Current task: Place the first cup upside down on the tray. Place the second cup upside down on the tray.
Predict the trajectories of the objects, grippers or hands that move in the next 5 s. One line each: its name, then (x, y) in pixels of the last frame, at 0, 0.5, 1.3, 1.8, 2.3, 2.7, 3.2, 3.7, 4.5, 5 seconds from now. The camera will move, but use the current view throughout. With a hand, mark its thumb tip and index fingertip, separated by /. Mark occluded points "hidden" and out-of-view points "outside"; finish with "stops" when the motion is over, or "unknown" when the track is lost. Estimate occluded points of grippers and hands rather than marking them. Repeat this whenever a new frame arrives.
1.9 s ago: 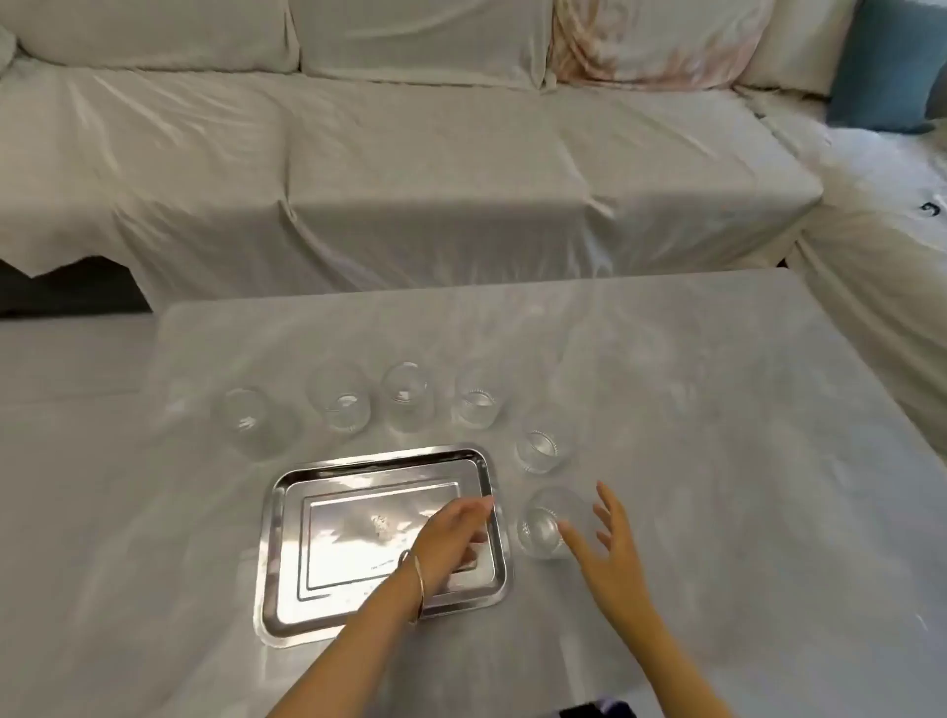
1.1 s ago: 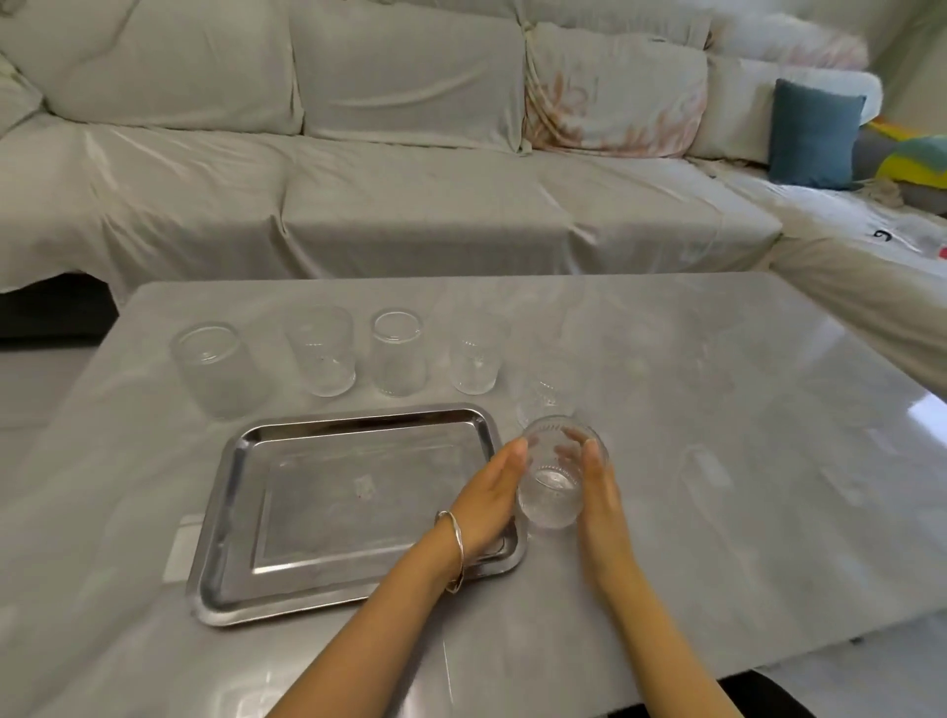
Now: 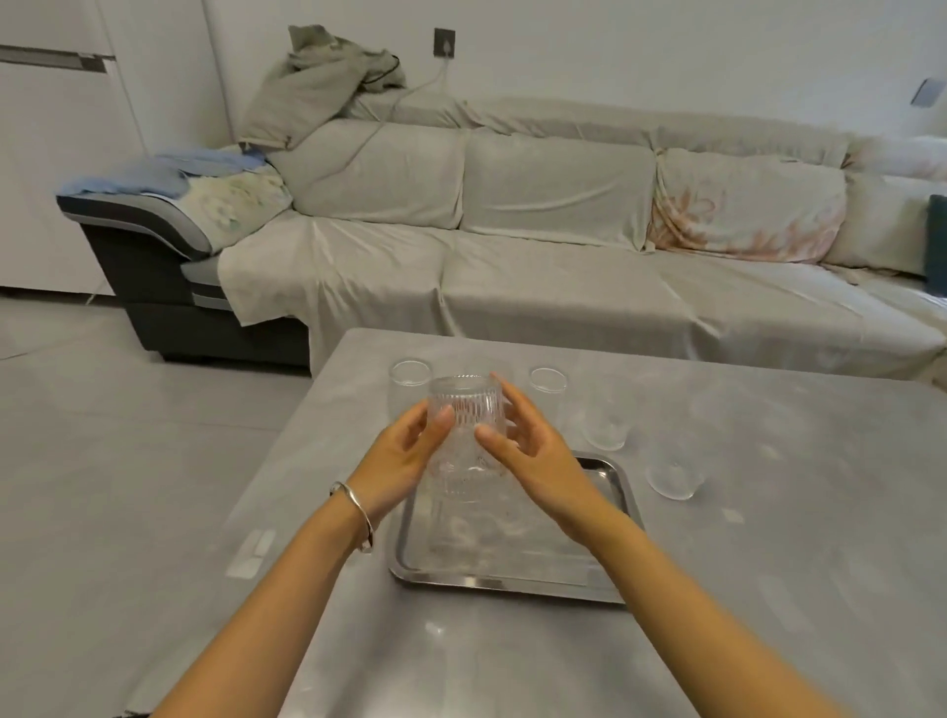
clear ribbed glass cup: (466, 425) (454, 444) (452, 457) stops
clear ribbed glass cup: (410, 388) (410, 388) (410, 388) (410, 388) (412, 393) (408, 371) (484, 334) (538, 424) (514, 465) (515, 465)
left hand: (455, 411)/(470, 397) (438, 415)/(452, 409) (438, 433)/(451, 418) (373, 375)/(380, 371) (404, 377)/(408, 366) (404, 355)/(404, 340) (471, 313)/(477, 299) (484, 393)/(470, 366) (478, 428)/(461, 402) (478, 428)/(455, 398)
right hand: (474, 426)/(483, 369) (453, 453)/(467, 404) (450, 467)/(465, 414) (440, 368)/(434, 378) (416, 384)/(414, 371) (412, 359)/(409, 338) (471, 353)/(486, 293) (527, 440)/(547, 382) (499, 479)/(520, 422) (495, 481)/(520, 418)

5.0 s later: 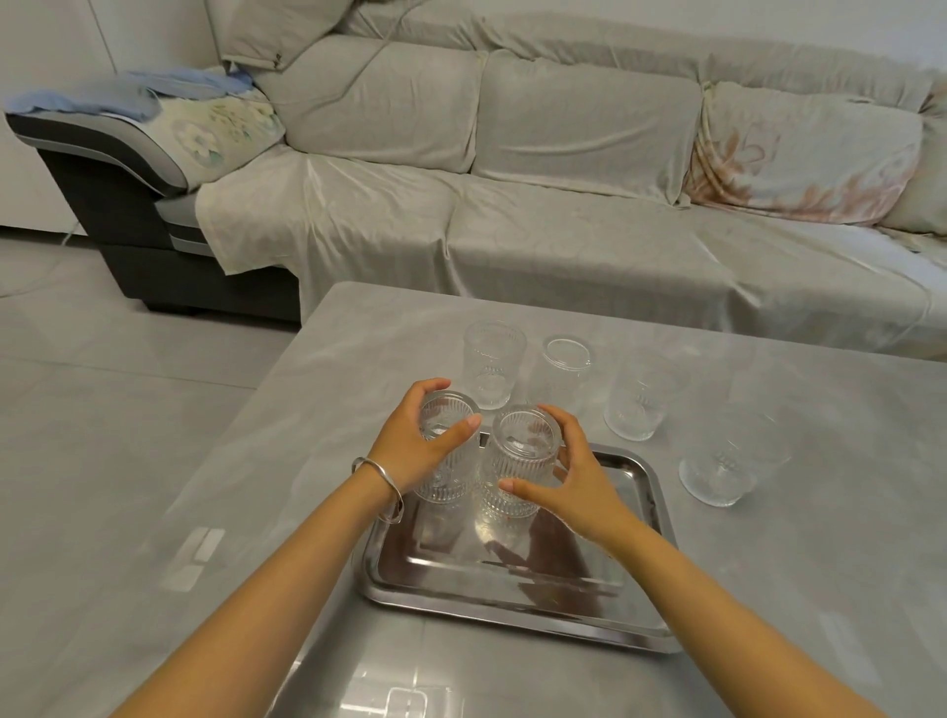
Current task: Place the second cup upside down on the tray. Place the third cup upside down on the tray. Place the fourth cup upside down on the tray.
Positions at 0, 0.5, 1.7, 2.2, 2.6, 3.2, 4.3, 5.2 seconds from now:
clear ribbed glass cup: (493, 364) (493, 364) (557, 268) (652, 328) (651, 426) (603, 473) (594, 469) (594, 469)
left hand: (477, 415)/(451, 375) (463, 337)/(449, 320) (539, 246)/(534, 205) (600, 354)/(574, 299) (545, 467)/(521, 393) (542, 455)/(521, 394) (540, 379)/(519, 354) (577, 347)/(573, 318)
right hand: (495, 484)/(531, 404) (522, 356)/(530, 351) (609, 278)/(547, 289) (712, 321)/(660, 318) (648, 432)/(676, 362) (586, 480)/(602, 408) (600, 384)/(606, 362) (583, 336)/(582, 319)

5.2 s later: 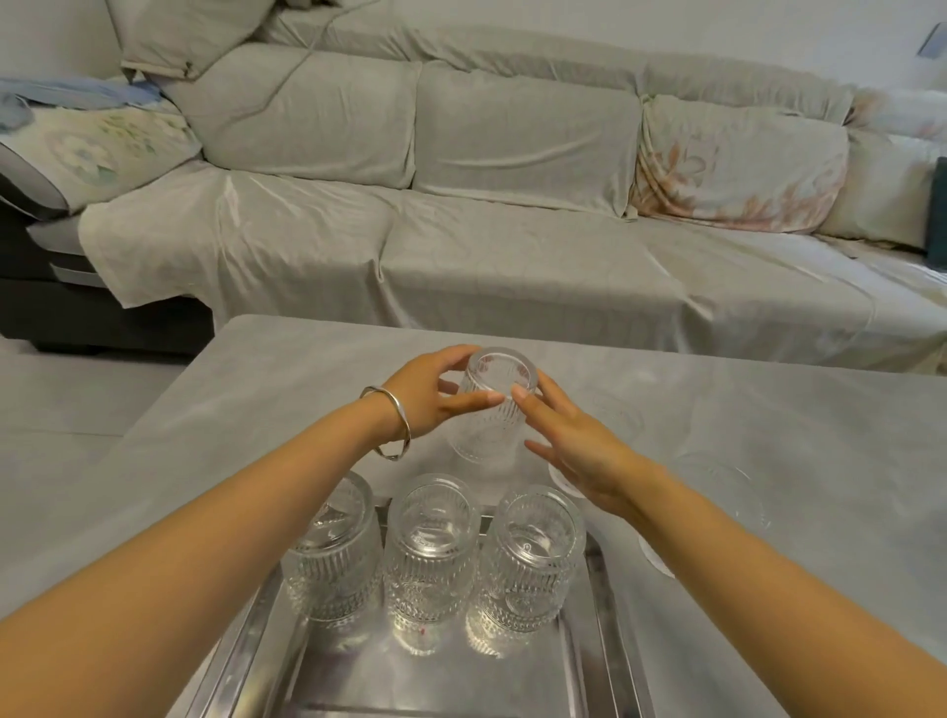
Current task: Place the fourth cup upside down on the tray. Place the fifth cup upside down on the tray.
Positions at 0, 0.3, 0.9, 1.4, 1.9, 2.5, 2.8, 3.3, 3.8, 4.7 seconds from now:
clear ribbed glass cup: (493, 404) (481, 349) (234, 680) outside (262, 700) (292, 679) stops
clear ribbed glass cup: (592, 449) (592, 449) (592, 449) (592, 449) (592, 449) (592, 449) (592, 449) (592, 449) (594, 446) (593, 360)
left hand: (504, 395)/(501, 356) (494, 346)/(483, 277) (274, 628)/(314, 459) outside/(285, 583) (249, 716)/(272, 580) (209, 717)/(251, 576) (270, 493)/(288, 417) (572, 400)/(552, 370) (624, 440)/(596, 382) (603, 344)/(549, 282)
right hand: (510, 382)/(508, 359) (514, 332)/(500, 285) (310, 620)/(333, 482) (280, 712)/(301, 613) (272, 687)/(305, 585) (290, 689)/(325, 573) (478, 516)/(474, 440) (643, 411)/(640, 378) (632, 423)/(623, 414) (647, 343)/(595, 318)

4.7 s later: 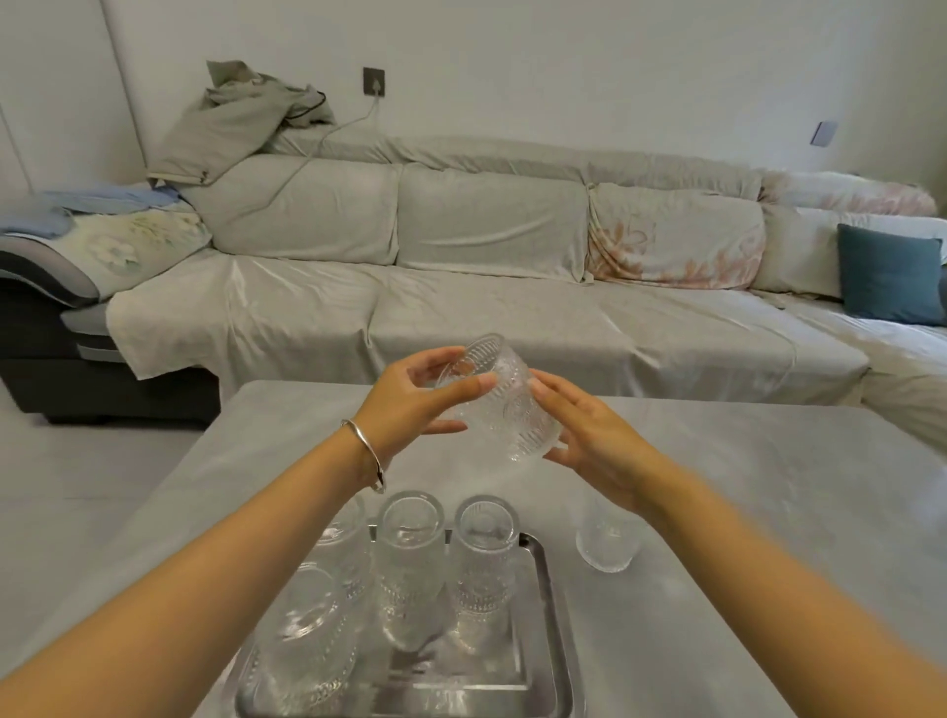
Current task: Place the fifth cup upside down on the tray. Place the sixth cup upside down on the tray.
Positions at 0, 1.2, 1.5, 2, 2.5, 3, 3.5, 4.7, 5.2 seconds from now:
clear ribbed glass cup: (500, 397) (423, 603) (406, 629) stops
clear ribbed glass cup: (613, 530) (613, 530) (613, 530) (613, 530) (613, 530) (613, 530) (618, 521) (538, 584) (504, 628)
left hand: (491, 386)/(476, 351) (338, 590)/(329, 527) (337, 594)/(333, 531) (339, 597)/(335, 533) (405, 530)/(402, 479) (632, 519)/(600, 457) (657, 533)/(620, 467) (423, 604)/(419, 532) (429, 619)/(426, 542)
right hand: (530, 385)/(510, 372) (384, 631)/(419, 520) (367, 655)/(396, 542) (359, 651)/(388, 544) (546, 512)/(554, 470) (671, 518)/(674, 495) (655, 532)/(635, 528) (511, 628)/(563, 525) (468, 669)/(518, 558)

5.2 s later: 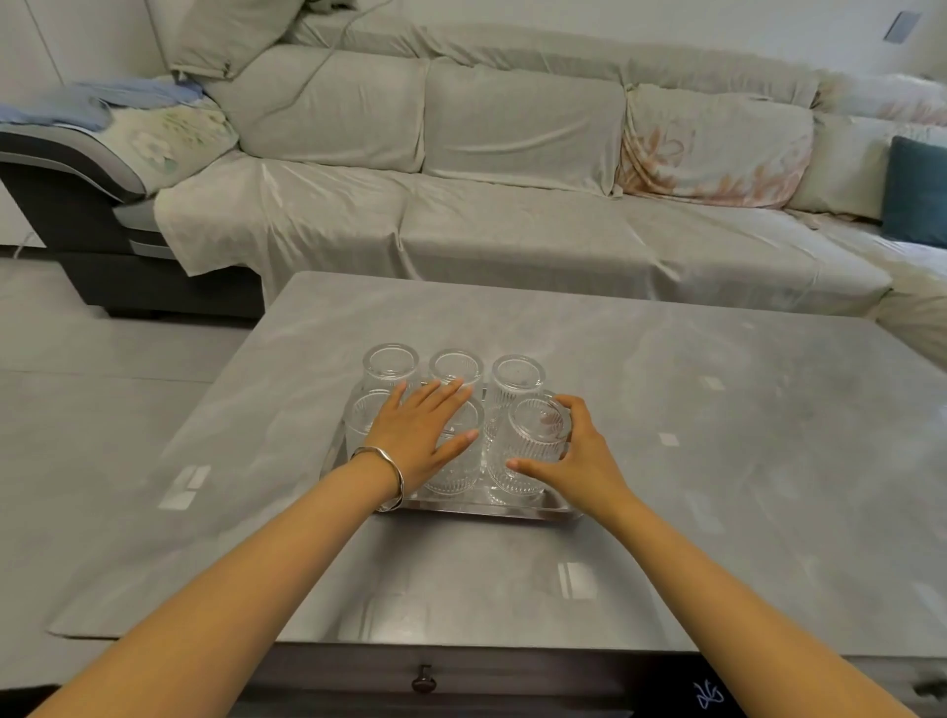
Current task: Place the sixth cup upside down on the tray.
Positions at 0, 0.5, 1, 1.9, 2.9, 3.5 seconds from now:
left hand: (474, 429)/(470, 381) (475, 429)/(470, 380) (432, 350)/(430, 341) (436, 352)/(416, 320) (401, 476)/(371, 370) (397, 475)/(367, 372)
right hand: (503, 465)/(544, 397) (494, 468)/(532, 398) (479, 359)/(487, 343) (478, 355)/(492, 336) (490, 490)/(536, 389) (486, 490)/(536, 391)

